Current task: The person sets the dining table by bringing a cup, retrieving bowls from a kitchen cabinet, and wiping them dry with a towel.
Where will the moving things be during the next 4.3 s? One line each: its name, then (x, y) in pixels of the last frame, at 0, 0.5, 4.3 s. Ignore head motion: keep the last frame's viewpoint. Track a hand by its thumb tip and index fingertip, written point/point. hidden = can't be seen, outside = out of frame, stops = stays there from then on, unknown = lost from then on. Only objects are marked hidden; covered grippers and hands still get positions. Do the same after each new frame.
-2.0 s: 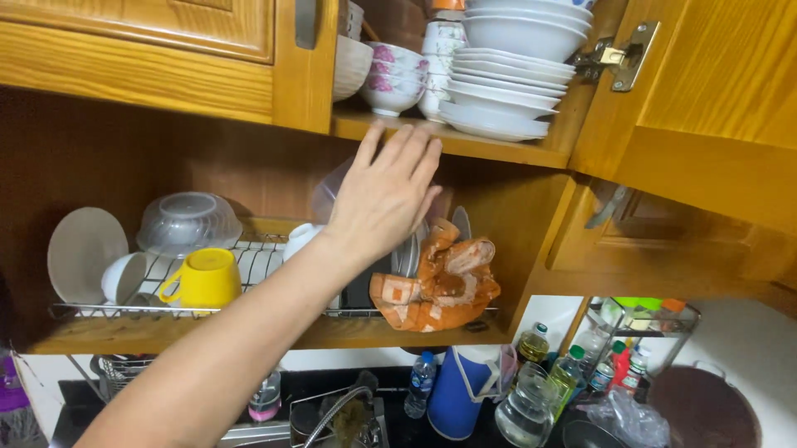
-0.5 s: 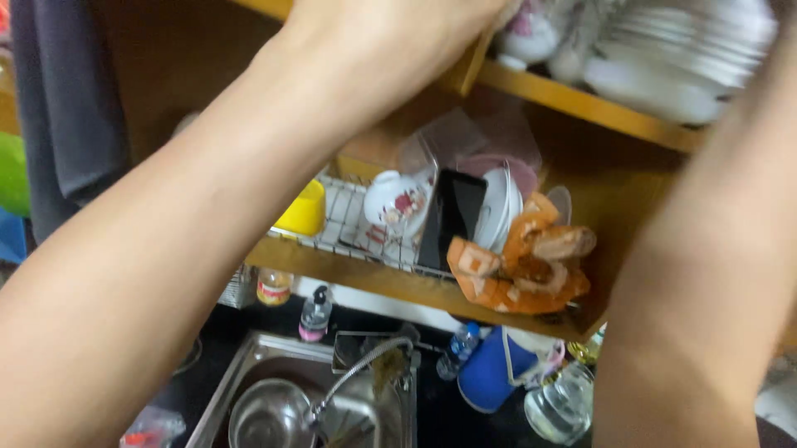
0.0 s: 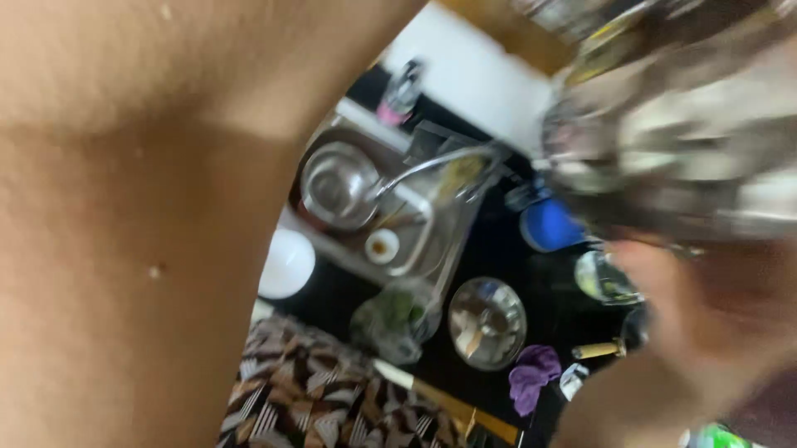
small steel bowl: (666, 156) (295, 250) (101, 336)
wider steel bowl: (679, 68) hidden (136, 298)
white floral ceramic bowl: (285, 263) (285, 263) outside
right hand: (557, 208)/(633, 141) (293, 295)/(299, 279) unknown

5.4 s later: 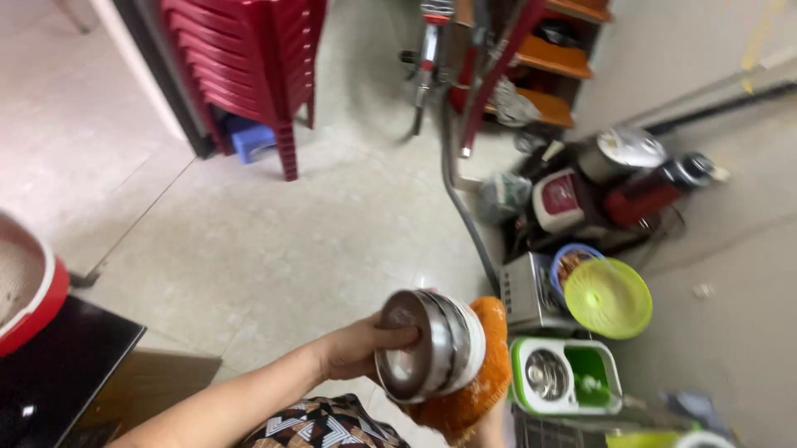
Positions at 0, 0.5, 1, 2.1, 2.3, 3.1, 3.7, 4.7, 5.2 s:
orange patterned towel: hidden hidden (305, 121) outside outside outside outside outside outside
small steel bowl: (408, 346) (377, 226) (215, 189) hidden hidden outside outside outside outside
wider steel bowl: (443, 345) (440, 123) outside hidden hidden outside outside outside outside
white floral ceramic bowl: (463, 345) (420, 203) (247, 154) hidden hidden outside outside hidden hidden
white floral ceramic bowl: (473, 345) (431, 198) (255, 145) hidden hidden outside hidden hidden hidden
white ceramic bowl: (481, 345) (441, 192) (263, 137) hidden hidden outside hidden hidden hidden
left hand: (414, 336)/(432, 308) (383, 222)/(410, 211) (218, 180)/(240, 167) unknown

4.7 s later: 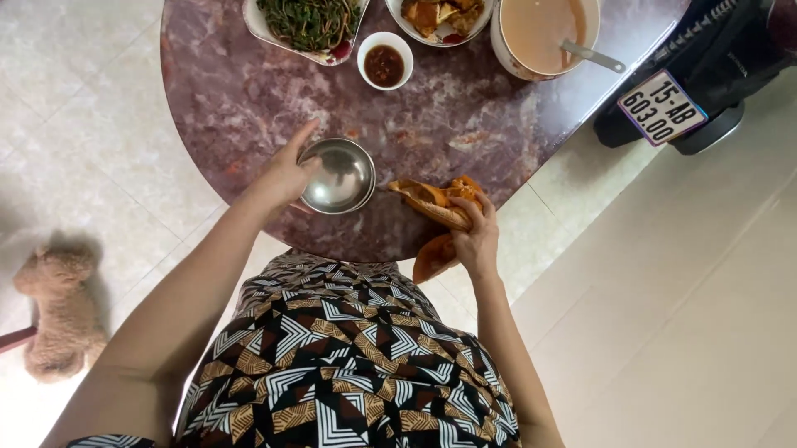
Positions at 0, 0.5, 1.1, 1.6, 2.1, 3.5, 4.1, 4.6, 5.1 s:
orange patterned towel: (446, 214) (464, 201) (556, 219) (578, 196) (556, 235) (477, 237) (533, 210) (459, 233) (480, 254)
small steel bowl: (335, 175) (336, 181) (318, 174) (357, 148) (564, 196) (497, 212) (497, 222) (464, 126) (469, 96)
wider steel bowl: (346, 187) (336, 170) stops
left hand: (324, 161)/(319, 121) (320, 159)/(328, 140) (297, 162)/(301, 139) (342, 128)/(350, 96) (549, 205)/(577, 168) (505, 218)/(512, 179) (491, 214)/(484, 233) (441, 114)/(431, 127) (443, 99)/(423, 113)
right hand: (456, 224)/(455, 200) (489, 215)/(496, 186) (570, 228)/(581, 200) (553, 222)/(575, 194) (597, 210)/(598, 173) (451, 245)/(451, 228) (559, 205)/(534, 197) (505, 221)/(479, 205) (526, 246)/(499, 229)

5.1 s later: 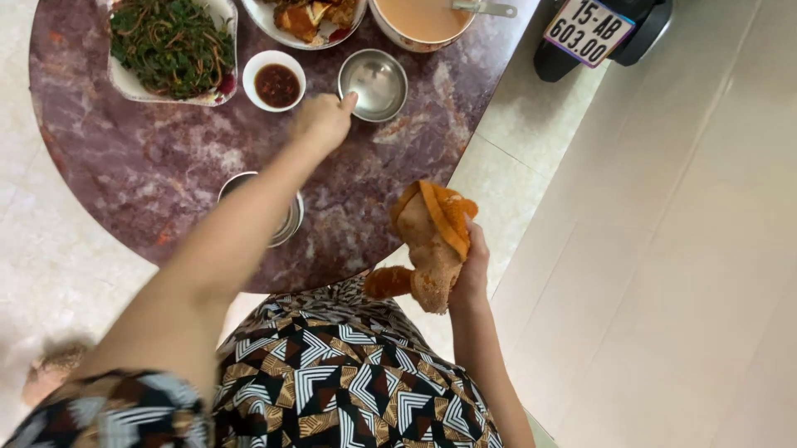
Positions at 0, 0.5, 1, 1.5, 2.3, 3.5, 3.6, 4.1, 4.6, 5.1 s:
orange patterned towel: (431, 241) (418, 219) (363, 182) (406, 216) (382, 239) (388, 249) (379, 243) (380, 229) (362, 225) (379, 221)
wider steel bowl: (261, 209) (257, 210) (329, 223) (433, 166) (412, 161) (386, 172) (354, 146) outside outside outside
left hand: (348, 97)/(336, 116) (241, 200)/(226, 165) (315, 203)/(325, 173) (422, 168)/(421, 130) (389, 157)/(388, 123) (371, 164)/(368, 158) (338, 141)/(337, 138) outside outside (351, 81)/(338, 69)
right hand: (471, 220)/(444, 210) (454, 195)/(426, 185) (362, 226)/(382, 153) (431, 186)/(440, 168) (407, 198)/(404, 183) (435, 185)/(391, 185) (418, 185)/(384, 188) (393, 204)/(375, 177) (369, 171)/(373, 189) (357, 169)/(366, 177)

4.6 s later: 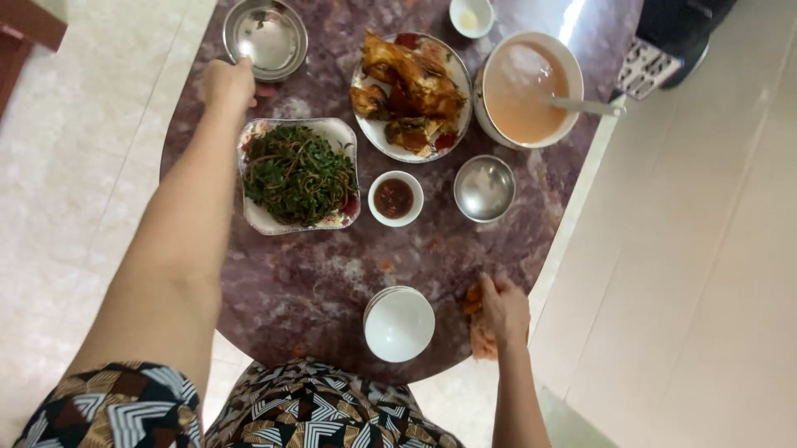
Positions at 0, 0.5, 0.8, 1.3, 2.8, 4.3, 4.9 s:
orange patterned towel: (481, 324) (497, 319) (502, 325) (500, 326) (498, 325) (550, 321) (545, 323)
small steel bowl: (484, 189) (484, 189) (486, 199) outside hidden hidden hidden
wider steel bowl: (265, 39) (273, 54) stops
white floral ceramic bowl: (400, 326) (400, 326) (400, 326) (400, 326) (400, 326) (535, 298) (504, 334)
square dish of green vegetables: (299, 174) (299, 174) (299, 174) (299, 174) (304, 184) (308, 196) (308, 196)
left hand: (240, 46)/(224, 63) (465, 196)/(444, 178) (457, 194)/(456, 167) (356, 4)/outside (269, 223)/(257, 194) (507, 306)/(542, 273) (522, 312)/(521, 281)
right hand: (482, 272)/(481, 283) (469, 269)/(473, 271) (464, 269)/(466, 270) (462, 268)/(467, 272) (465, 271)/(468, 261) (519, 296)/(564, 289) (541, 309)/(581, 297)

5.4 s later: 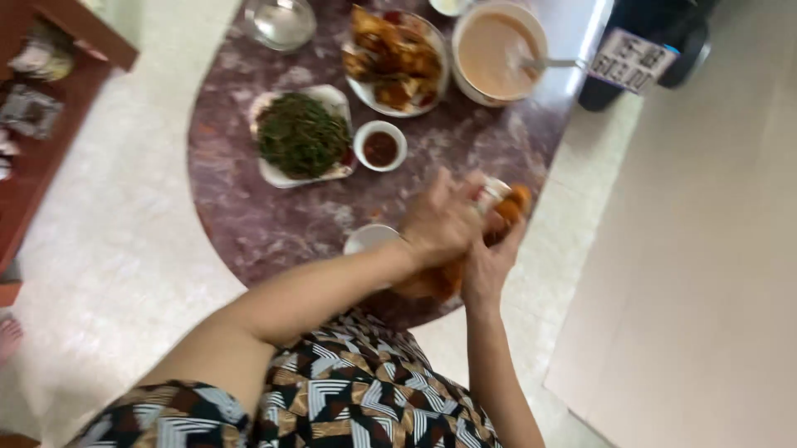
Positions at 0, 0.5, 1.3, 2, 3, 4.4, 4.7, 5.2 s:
orange patterned towel: (471, 246) (494, 243) (445, 280) (488, 285) (441, 240) (449, 295) (485, 262) (496, 273)
white floral ceramic bowl: (486, 199) (449, 147) (464, 202) (470, 138) (491, 153) stops
white floral ceramic bowl: (371, 243) (371, 243) (371, 243) (371, 243) (406, 241) (530, 227) (491, 205) (498, 211)
left hand: (480, 210)/(474, 175) (436, 148)/(439, 130) (460, 185)/(442, 197) (456, 138)/(437, 170) (399, 234)/(410, 214) (516, 243)/(526, 199) (495, 215)/(483, 181) (500, 211)/(497, 185)
right hand: (471, 225)/(503, 205) (501, 257)/(516, 231) (486, 243)/(462, 233) (519, 276)/(498, 262) (453, 255)/(466, 207) (506, 224)/(484, 210) (501, 242)/(521, 230) (507, 267)/(504, 244)

